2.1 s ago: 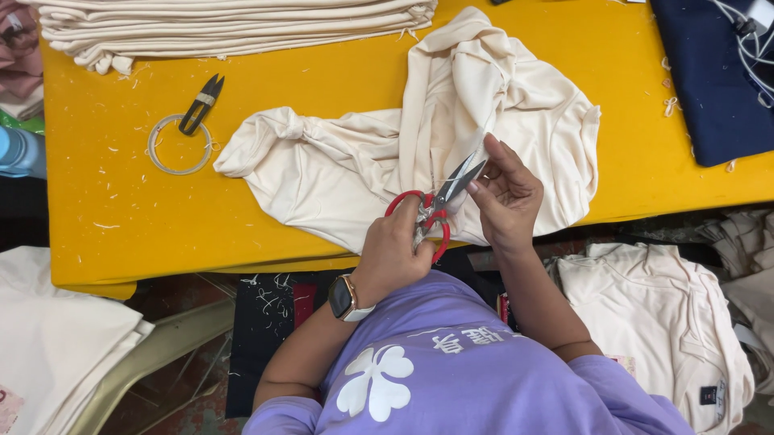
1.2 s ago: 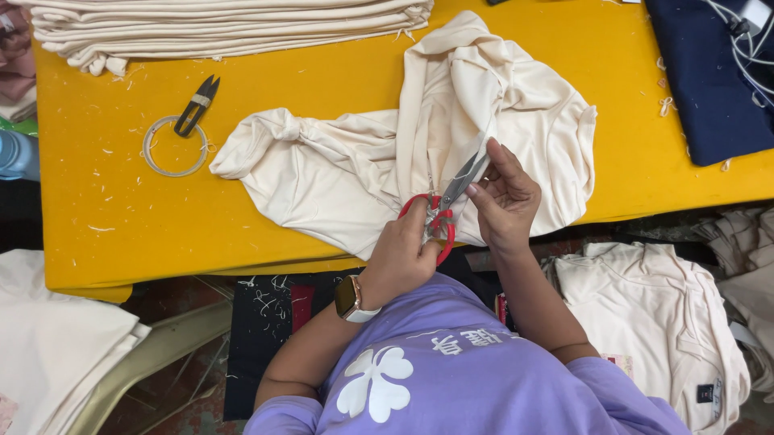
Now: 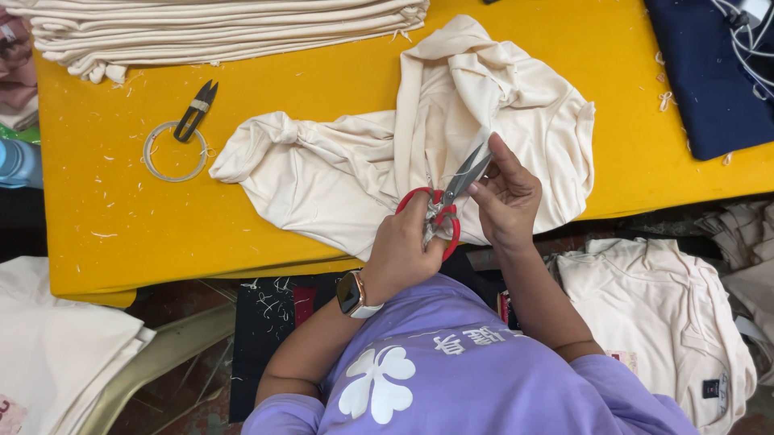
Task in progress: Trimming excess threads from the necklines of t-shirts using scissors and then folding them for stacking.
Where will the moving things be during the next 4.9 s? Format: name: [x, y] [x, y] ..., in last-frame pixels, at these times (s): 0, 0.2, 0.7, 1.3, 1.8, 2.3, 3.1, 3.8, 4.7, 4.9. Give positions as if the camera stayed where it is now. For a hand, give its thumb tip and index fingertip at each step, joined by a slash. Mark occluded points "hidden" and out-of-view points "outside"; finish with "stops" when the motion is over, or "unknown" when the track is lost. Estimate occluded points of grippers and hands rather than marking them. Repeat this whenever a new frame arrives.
red-handled scissors: [443, 202] [440, 206] [442, 204] [435, 202] [435, 204] [438, 208] [444, 207] [453, 206] [433, 160] [420, 178]
left hand: [435, 237]/[439, 201] [434, 239]/[439, 203] [437, 240]/[437, 206] [425, 239]/[428, 205] [421, 239]/[425, 205] [425, 242]/[430, 208] [431, 242]/[437, 209] [438, 240]/[445, 205] [454, 186]/[438, 157] [428, 199]/[422, 172]
right hand: [466, 188]/[496, 140] [467, 190]/[497, 144] [468, 184]/[495, 140] [469, 182]/[496, 138] [472, 183]/[502, 132] [474, 184]/[505, 136] [485, 180]/[508, 144] [491, 182]/[515, 146] [466, 203]/[480, 160] [473, 190]/[480, 141]

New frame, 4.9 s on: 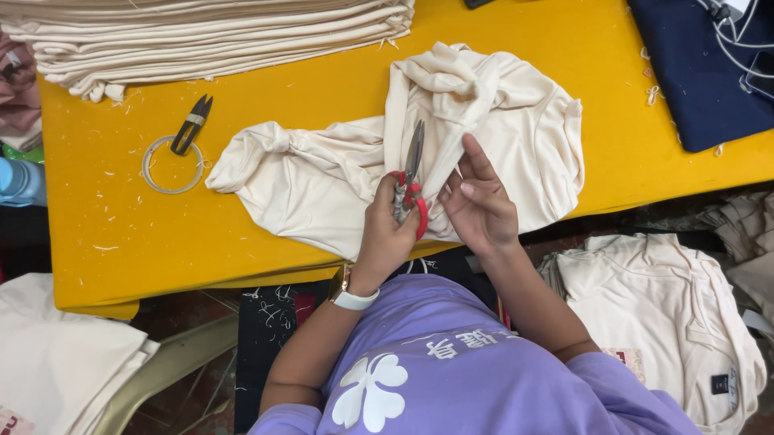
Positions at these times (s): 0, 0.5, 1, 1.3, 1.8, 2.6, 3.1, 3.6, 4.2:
red-handled scissors: [409, 182] [395, 195] [419, 209] [423, 212] [428, 205] [427, 205] [421, 209] [425, 203] [255, 176]
left hand: [418, 203]/[410, 177] [407, 222]/[403, 192] [413, 241]/[415, 209] [415, 245]/[419, 213] [420, 242]/[424, 209] [417, 239]/[422, 204] [415, 245]/[416, 209] [416, 239]/[422, 206] [261, 199]/[246, 183]
right hand: [462, 192]/[467, 144] [444, 179]/[464, 137] [455, 185]/[483, 142] [459, 185]/[484, 145] [457, 188]/[482, 148] [466, 179]/[482, 151] [460, 181]/[473, 154] [459, 187]/[472, 159] [472, 177]/[488, 147]

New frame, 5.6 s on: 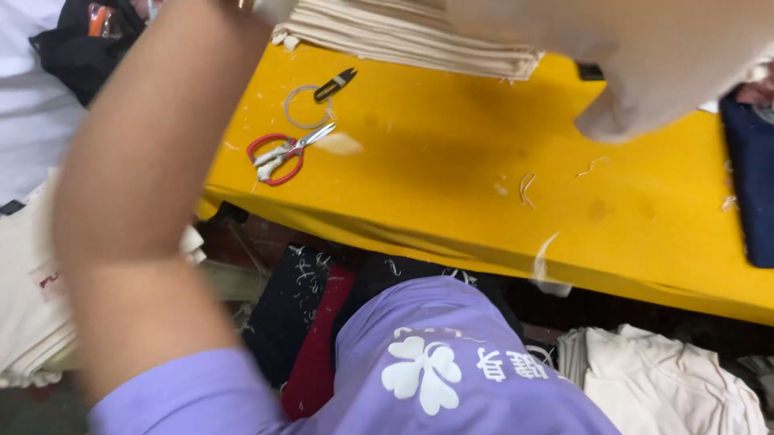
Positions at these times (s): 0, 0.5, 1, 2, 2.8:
cream FUBU t-shirt: hidden hidden [509, 211] [478, 179] [484, 176]

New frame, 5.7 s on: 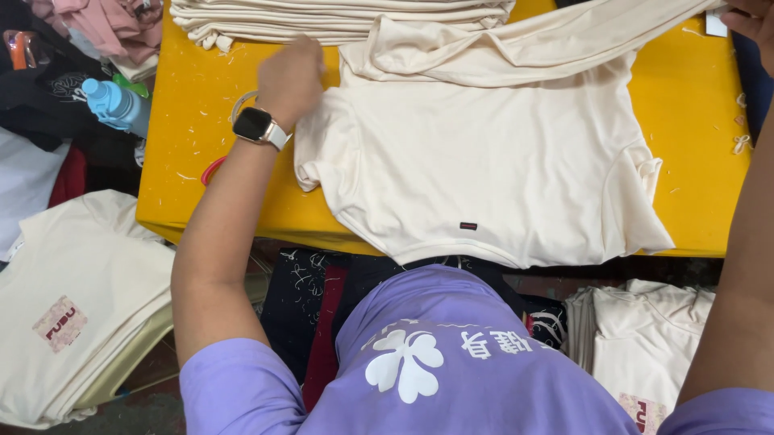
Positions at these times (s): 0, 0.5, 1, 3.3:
cream FUBU t-shirt: hidden [492, 136] [473, 203] hidden
left hand: [302, 77]/[314, 70] [381, 15]/[379, 9] [262, 233]/[277, 231] [216, 9]/outside

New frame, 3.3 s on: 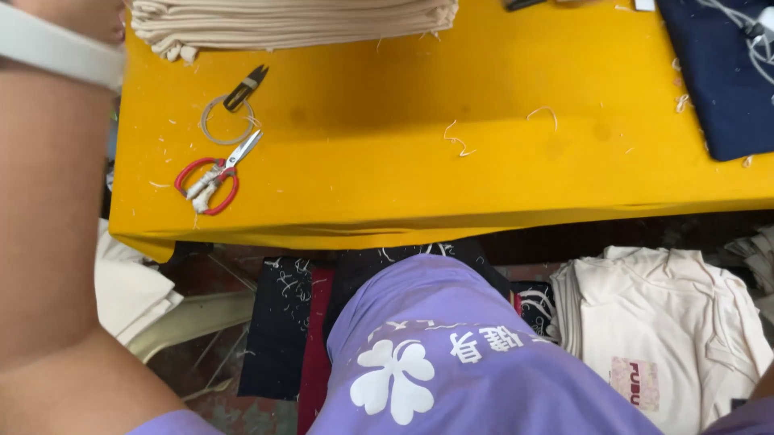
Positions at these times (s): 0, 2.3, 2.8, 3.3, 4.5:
cream FUBU t-shirt: hidden hidden hidden [440, 149] [462, 32]
left hand: [182, 20]/[162, 7] [191, 78]/[209, 83] unknown

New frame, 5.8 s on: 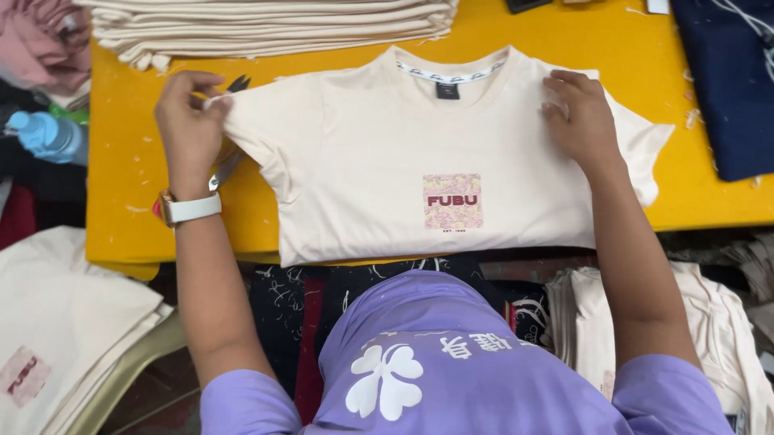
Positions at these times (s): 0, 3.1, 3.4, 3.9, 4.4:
cream FUBU t-shirt: [441, 163] outside outside outside outside
right hand: [551, 109]/[549, 83] outside outside outside outside

